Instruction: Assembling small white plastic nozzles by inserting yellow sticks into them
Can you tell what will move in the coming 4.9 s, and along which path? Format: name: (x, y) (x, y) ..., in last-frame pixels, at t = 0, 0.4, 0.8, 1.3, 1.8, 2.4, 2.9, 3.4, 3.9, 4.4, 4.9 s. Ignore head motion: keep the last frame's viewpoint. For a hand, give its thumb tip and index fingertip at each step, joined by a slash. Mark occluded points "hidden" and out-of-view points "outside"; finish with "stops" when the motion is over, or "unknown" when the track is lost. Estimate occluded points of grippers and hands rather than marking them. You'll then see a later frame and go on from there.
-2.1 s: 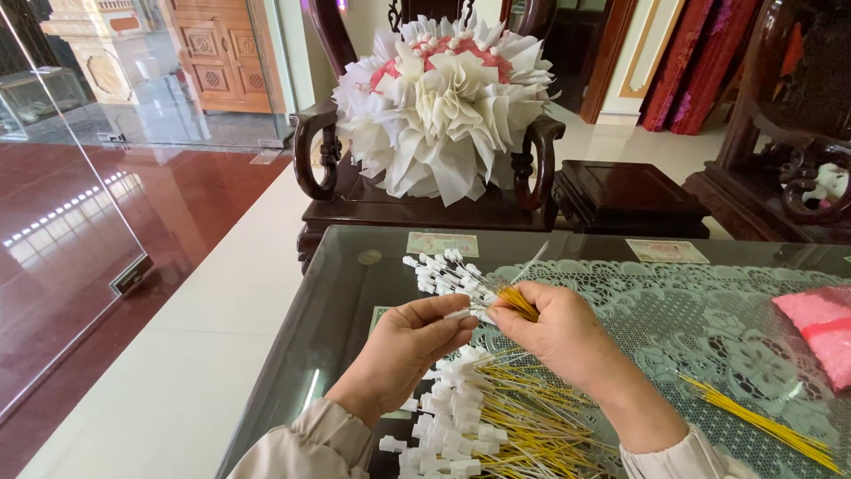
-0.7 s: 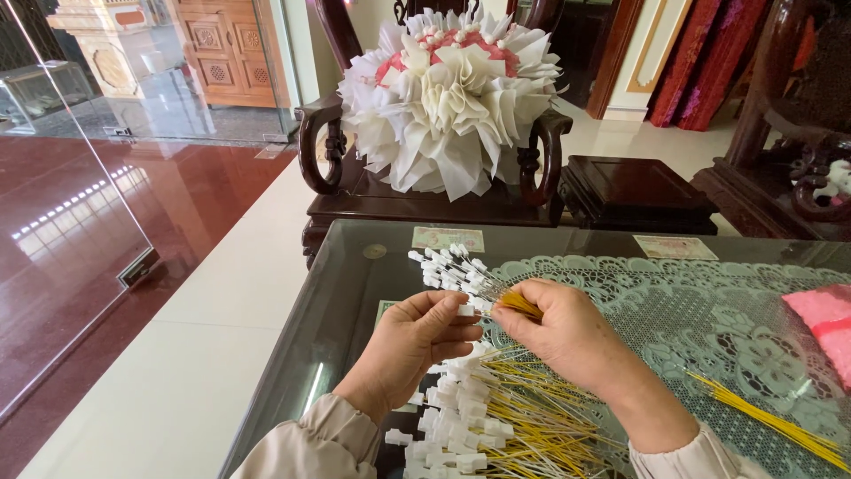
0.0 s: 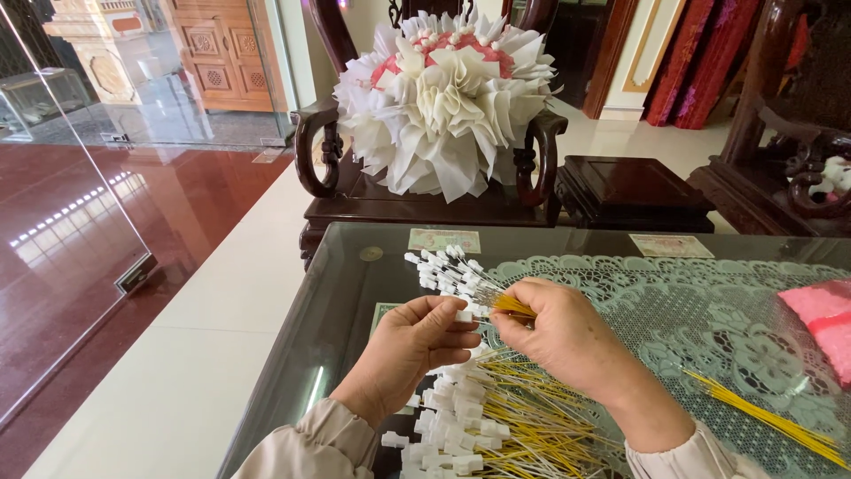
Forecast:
bundle of yellow sticks with metal tips: (513, 306) (506, 309) (506, 306) (605, 229) (571, 248) (500, 305) (497, 307) (509, 306) (508, 301) (514, 297) (515, 301)
white plastic nozzle with wire: (464, 315) (466, 317) (471, 315) (478, 350) hidden hidden hidden hidden hidden hidden hidden
left hand: (453, 303)/(466, 309) (455, 306)/(464, 314) (463, 305)/(469, 312) (457, 322)/(461, 310) (477, 316)/(482, 304) (473, 313)/(474, 305) (469, 312)/(473, 320) (469, 312)/(473, 325) (467, 314)/(473, 321) (456, 313)/(460, 308) (453, 317)/(460, 307)
right hand: (495, 317)/(500, 326) (488, 319)/(501, 334) (485, 318)/(504, 336) (594, 226)/(574, 260) (564, 247)/(556, 276) (487, 314)/(489, 332) (486, 316)/(494, 339) (481, 323)/(485, 325) (486, 315)/(497, 328) (505, 310)/(509, 308) (503, 313)/(508, 323)

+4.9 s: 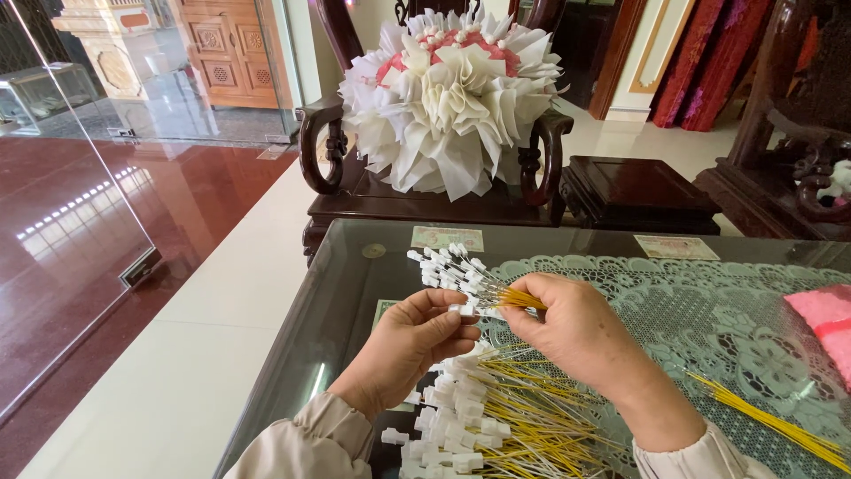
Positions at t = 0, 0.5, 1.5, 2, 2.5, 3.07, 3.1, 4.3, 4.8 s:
bundle of yellow sticks with metal tips: (519, 298) (514, 303) (505, 307) (629, 215) (591, 234) (579, 243) (579, 243) (499, 308) (515, 298)
white plastic nozzle with wire: (464, 310) (467, 311) (475, 317) (485, 344) hidden hidden hidden hidden hidden
white plastic nozzle with wire: hidden hidden hidden hidden (490, 313) (490, 323) (490, 322) (471, 312) (469, 316)
left hand: (456, 314)/(462, 304) (462, 318)/(466, 308) (468, 314)/(476, 316) (472, 324)/(483, 321) (478, 316)/(481, 311) (492, 326)/(492, 316) (492, 327)/(491, 317) (472, 310)/(477, 313) (465, 308)/(472, 307)
right hand: (506, 311)/(511, 321) (499, 314)/(504, 323) (491, 317)/(498, 326) (619, 223)/(590, 237) (581, 245)/(581, 270) (569, 252)/(566, 270) (568, 252)/(563, 267) (489, 319)/(504, 342) (494, 307)/(504, 328)

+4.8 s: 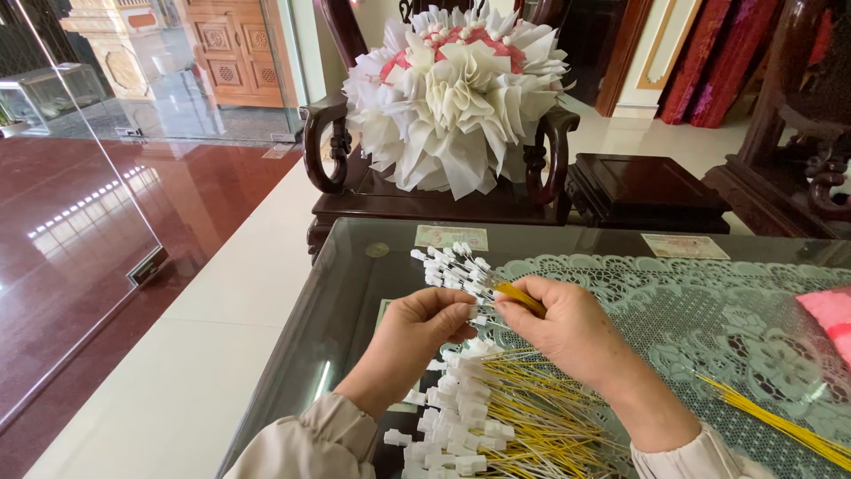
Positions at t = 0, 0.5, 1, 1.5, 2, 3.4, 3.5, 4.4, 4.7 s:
bundle of yellow sticks with metal tips: (519, 297) (516, 299) (515, 302) (513, 303) (513, 305) (506, 308) (507, 307) (534, 278) (508, 298)
white plastic nozzle with wire: (472, 314) (465, 311) (470, 312) (470, 316) (471, 318) (476, 319) (477, 318) (482, 347) hidden
left hand: (468, 306)/(475, 305) (455, 303)/(464, 302) (461, 305)/(465, 306) (460, 306)/(466, 306) (461, 308)/(467, 310) (468, 314)/(469, 317) (469, 313)/(470, 316) (470, 322)/(478, 312) (482, 322)/(481, 309)
right hand: (497, 305)/(508, 326) (499, 312)/(509, 325) (502, 313)/(514, 333) (505, 313)/(522, 331) (501, 319)/(510, 336) (491, 318)/(512, 340) (491, 318)/(503, 336) (538, 288)/(528, 303) (515, 312)/(513, 324)

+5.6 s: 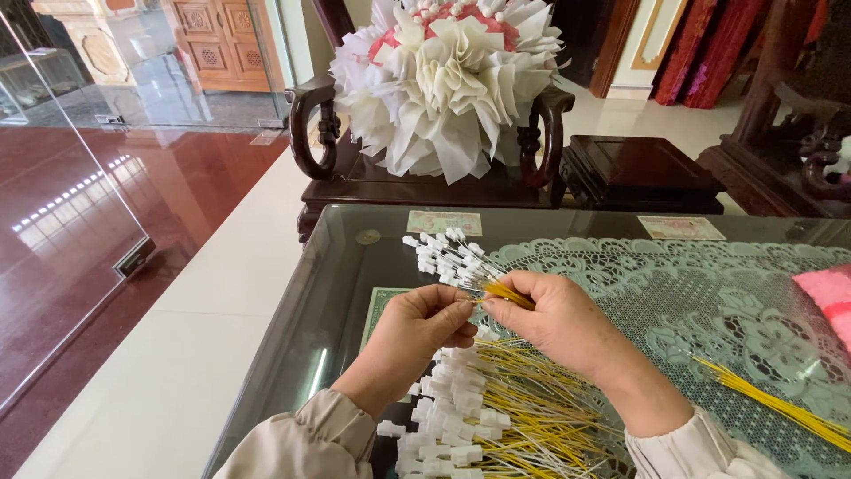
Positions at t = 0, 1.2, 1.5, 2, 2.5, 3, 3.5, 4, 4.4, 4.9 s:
left hand: (472, 304)/(475, 311) (451, 301)/(459, 293) (454, 303)/(460, 294) (454, 304)/(460, 294) (454, 304)/(458, 294) (455, 301)/(463, 295) (458, 309)/(465, 302) stops
right hand: (485, 305)/(497, 321) (500, 308)/(509, 316) (502, 308)/(514, 318) (503, 308)/(514, 315) (493, 312)/(501, 321) (494, 307)/(518, 322) (497, 310)/(506, 315) (497, 314)/(504, 310) (497, 314)/(501, 316) (491, 309)/(521, 323)

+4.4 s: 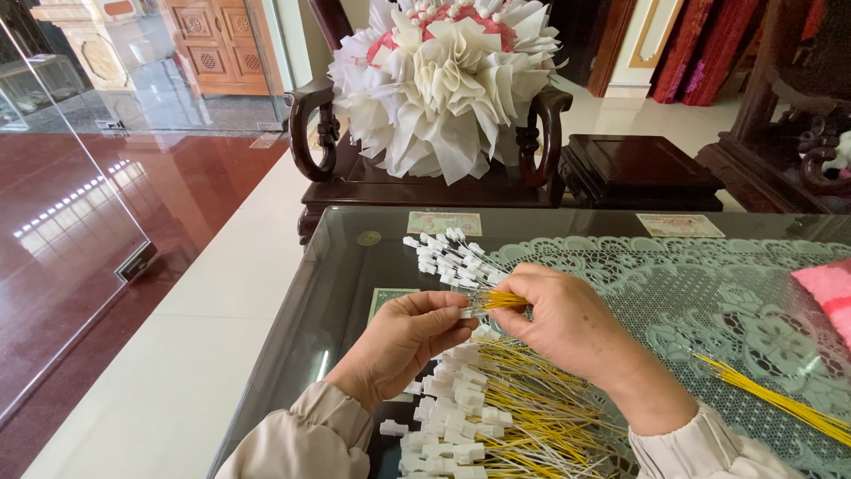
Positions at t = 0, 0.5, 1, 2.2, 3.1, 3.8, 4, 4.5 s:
bundle of yellow sticks with metal tips: (504, 299) (507, 295) (503, 302) (597, 203) (564, 225) (563, 227) (539, 250) (482, 295)
white plastic nozzle with wire: (465, 313) (462, 311) (466, 313) (474, 335) hidden hidden hidden hidden
white plastic nozzle with wire: hidden hidden hidden (515, 302) (515, 302) (518, 299) (502, 292) (461, 301)
left hand: (454, 309)/(463, 303) (454, 309)/(463, 299) (458, 309)/(463, 303) (482, 302)/(491, 291) (492, 306)/(485, 297) (524, 312)/(523, 306) (507, 303)/(506, 294) (465, 295)/(469, 314)
right hand: (497, 313)/(501, 315) (490, 309)/(521, 322) (495, 316)/(499, 317) (594, 215)/(576, 234) (566, 234)/(556, 252) (565, 239)/(553, 252) (546, 263)/(539, 270) (479, 305)/(486, 320)

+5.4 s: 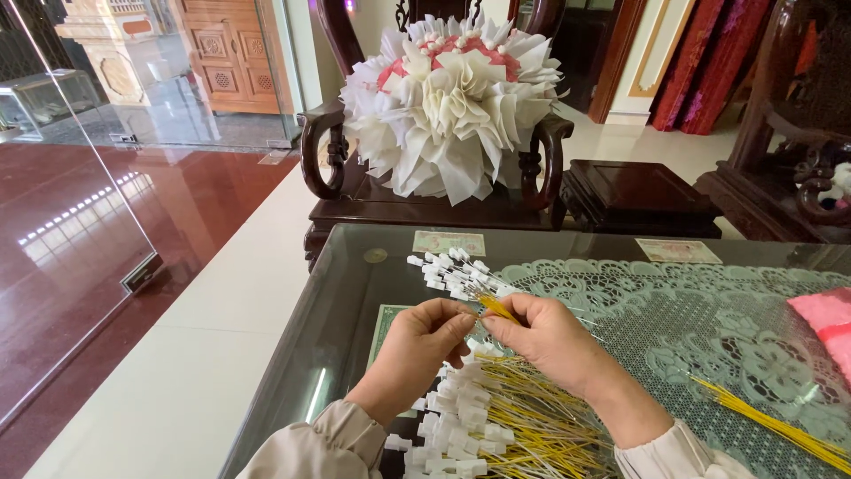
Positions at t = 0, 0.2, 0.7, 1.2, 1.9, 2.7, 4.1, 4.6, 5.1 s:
bundle of yellow sticks with metal tips: (497, 307) (507, 306) (510, 305) (506, 309) (501, 309) (504, 306) (627, 224) (622, 220) (581, 242)
white plastic nozzle with wire: (468, 318) (464, 317) (460, 315) (464, 316) (463, 318) (459, 318) (489, 348) hidden hidden
left hand: (472, 318)/(474, 326) (458, 314)/(466, 306) (453, 314)/(460, 303) (457, 316)/(461, 304) (454, 318)/(460, 305) (451, 318)/(457, 301) (471, 351)/(479, 330) (501, 307)/(508, 293) (496, 302)/(502, 300)
right hand: (485, 321)/(489, 333) (492, 316)/(502, 335) (500, 317)/(514, 332) (497, 320)/(503, 329) (500, 319)/(502, 320) (503, 316)/(508, 321) (606, 239)/(587, 240) (622, 229)/(602, 260) (583, 247)/(573, 269)

